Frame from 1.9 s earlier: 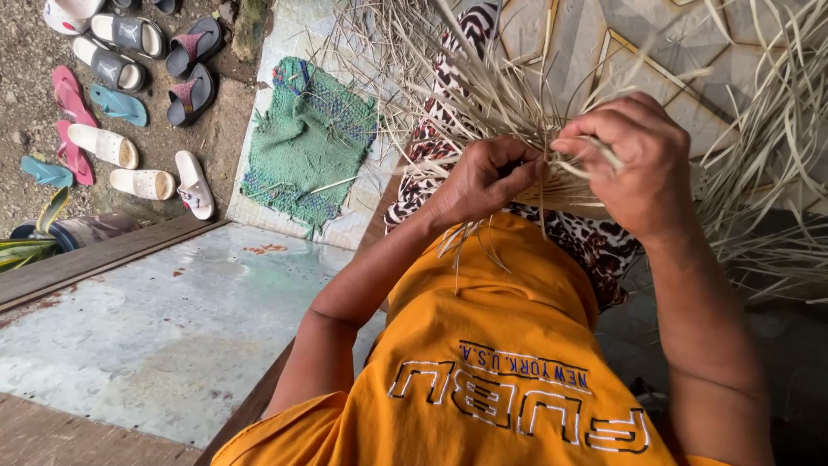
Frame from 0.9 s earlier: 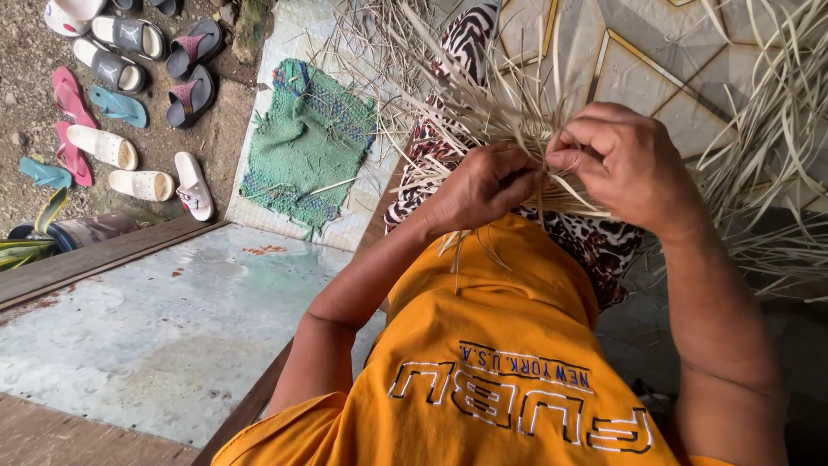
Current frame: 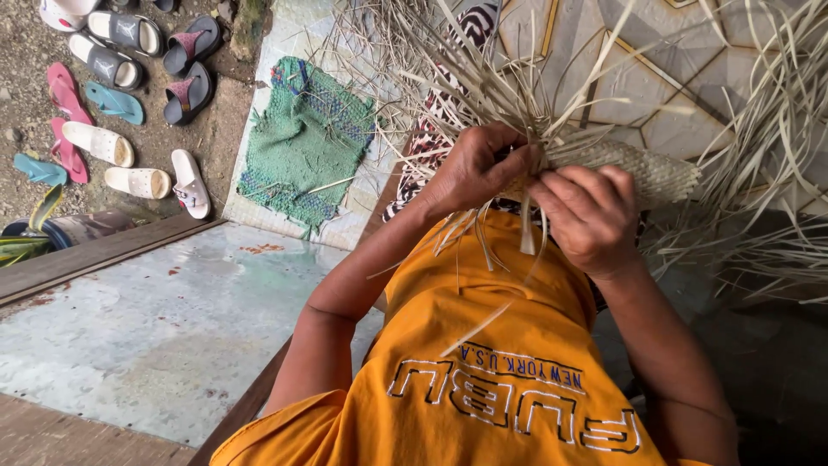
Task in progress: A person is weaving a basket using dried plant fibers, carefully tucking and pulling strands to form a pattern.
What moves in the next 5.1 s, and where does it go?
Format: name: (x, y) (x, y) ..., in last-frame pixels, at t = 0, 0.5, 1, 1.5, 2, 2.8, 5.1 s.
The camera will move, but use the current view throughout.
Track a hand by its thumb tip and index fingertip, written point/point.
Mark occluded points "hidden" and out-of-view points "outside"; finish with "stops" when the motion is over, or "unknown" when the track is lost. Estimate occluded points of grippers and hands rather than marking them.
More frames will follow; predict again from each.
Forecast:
left hand: (535, 158)/(534, 165) (539, 160)/(533, 175) (537, 156)/(522, 179) (535, 162)/(517, 183) (538, 167)/(530, 184) (536, 169)/(523, 184) (573, 117)/(560, 123)
right hand: (543, 188)/(532, 188) (574, 131)/(576, 124) (554, 150)/(557, 149) (565, 151)/(560, 145) (542, 172)/(554, 155) (553, 196)/(544, 192) unknown

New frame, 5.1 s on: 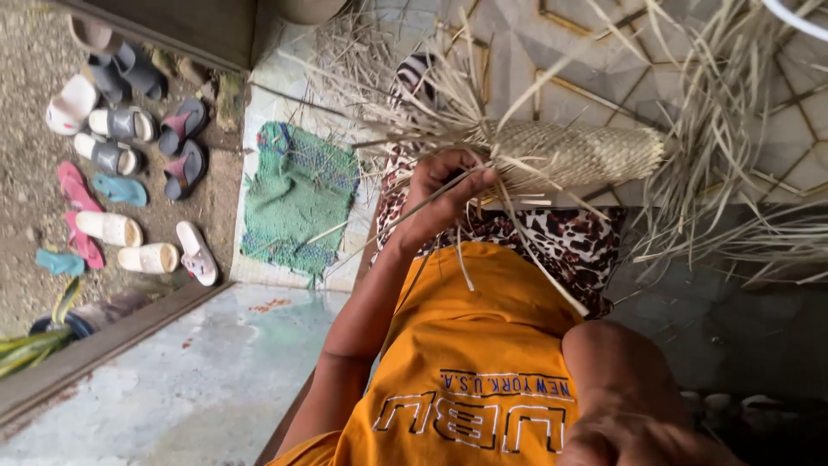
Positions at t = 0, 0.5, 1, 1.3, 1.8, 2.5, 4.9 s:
left hand: (500, 173)/(491, 177) (518, 177)/(511, 178) (445, 130)/(445, 135) (412, 100)/(407, 110) (204, 35)/(220, 28) (226, 61)/(220, 58) (207, 64)/(209, 60)

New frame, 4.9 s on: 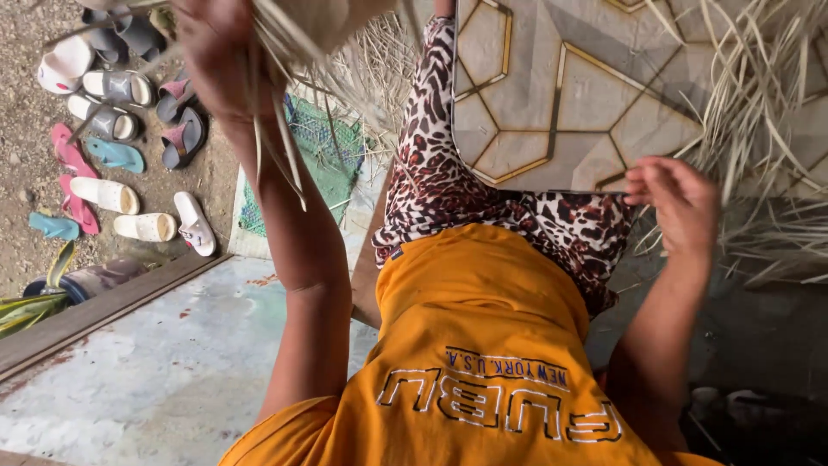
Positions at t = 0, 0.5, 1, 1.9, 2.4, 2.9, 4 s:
left hand: (213, 8)/(214, 3) (348, 168)/(351, 149) (342, 150)/(353, 140) (448, 141)/(436, 142) (452, 148)/(443, 153) (463, 151)/(451, 159) (465, 165)/(429, 177)
right hand: (648, 172)/(641, 163) (653, 151)/(643, 146) (673, 79)/(688, 62) (746, 76)/(738, 73) unknown

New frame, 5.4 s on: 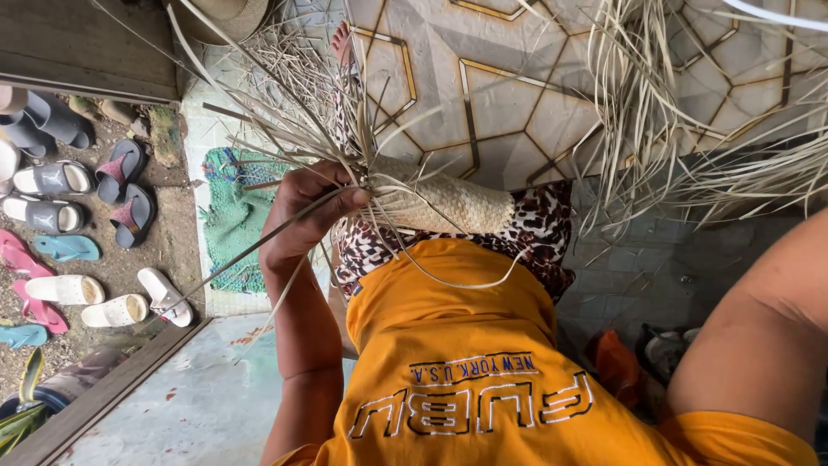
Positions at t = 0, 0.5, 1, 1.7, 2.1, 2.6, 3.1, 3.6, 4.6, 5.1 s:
single dried fiber strand: hidden hidden hidden (504, 308) (545, 314) (532, 235) (465, 152) (463, 152) (463, 150) (466, 145)
left hand: (367, 195)/(358, 203) (365, 154)/(363, 164) (409, 186)/(412, 180) (418, 179)/(420, 176) (425, 176)/(422, 177) (415, 175)/(417, 172) (419, 186)/(420, 180) (421, 183)/(422, 184) (439, 188)/(441, 176) (448, 190)/(452, 175)

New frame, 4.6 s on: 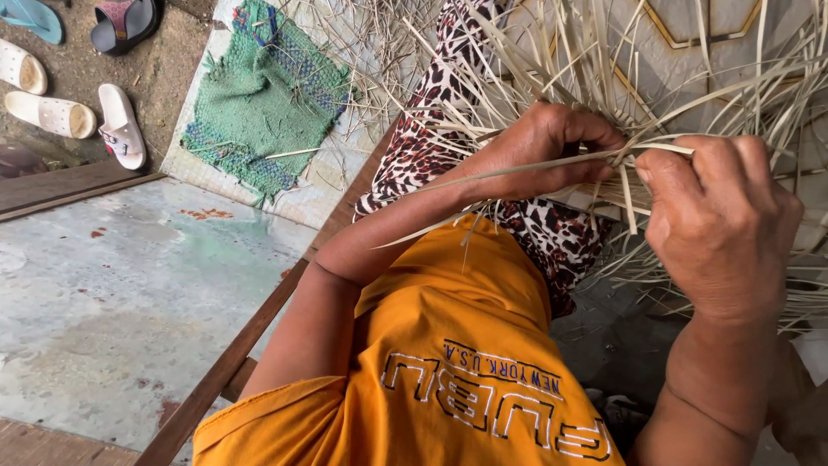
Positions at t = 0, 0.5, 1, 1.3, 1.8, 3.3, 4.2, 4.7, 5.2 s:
left hand: (610, 172)/(626, 161) (611, 178)/(633, 166) (621, 181)/(640, 169) (617, 176)/(638, 167) (608, 173)/(626, 171) (600, 163)/(600, 166) (615, 166)/(627, 163) (649, 158)/(629, 168) (660, 180)/(654, 175)
right hand: (677, 151)/(645, 169) (667, 153)/(658, 179) (656, 153)/(663, 182) (651, 149)/(652, 177) (651, 161)/(655, 185) (601, 176)/(597, 175) (633, 163)/(639, 149) (613, 445)/(584, 415) (732, 455)/(753, 402)

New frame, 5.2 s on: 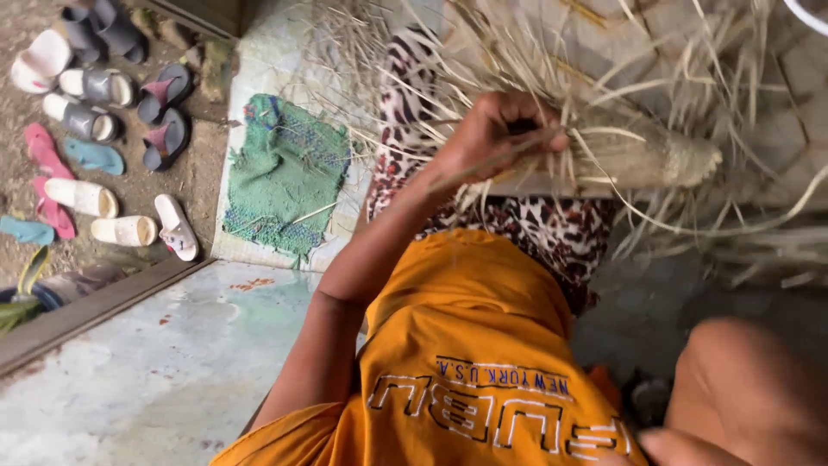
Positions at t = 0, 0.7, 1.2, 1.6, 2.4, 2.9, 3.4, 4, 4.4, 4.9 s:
left hand: (564, 145)/(559, 142) (531, 187)/(526, 193) (492, 174)/(510, 176) (501, 177)/(504, 188) (506, 177)/(494, 199) (510, 181)/(512, 185) (504, 173)/(510, 181) (509, 185)/(516, 179) (508, 182)/(515, 171) (503, 177)/(511, 172)
right hand: (630, 393)/(617, 335) (517, 197)/(541, 172) (521, 182)/(532, 159) (520, 178)/(518, 168) (524, 188)/(523, 182) (517, 158)/(532, 168) (530, 153)/(513, 159) (526, 146)/(521, 154) (519, 177)/(540, 175) (532, 169)/(550, 179)

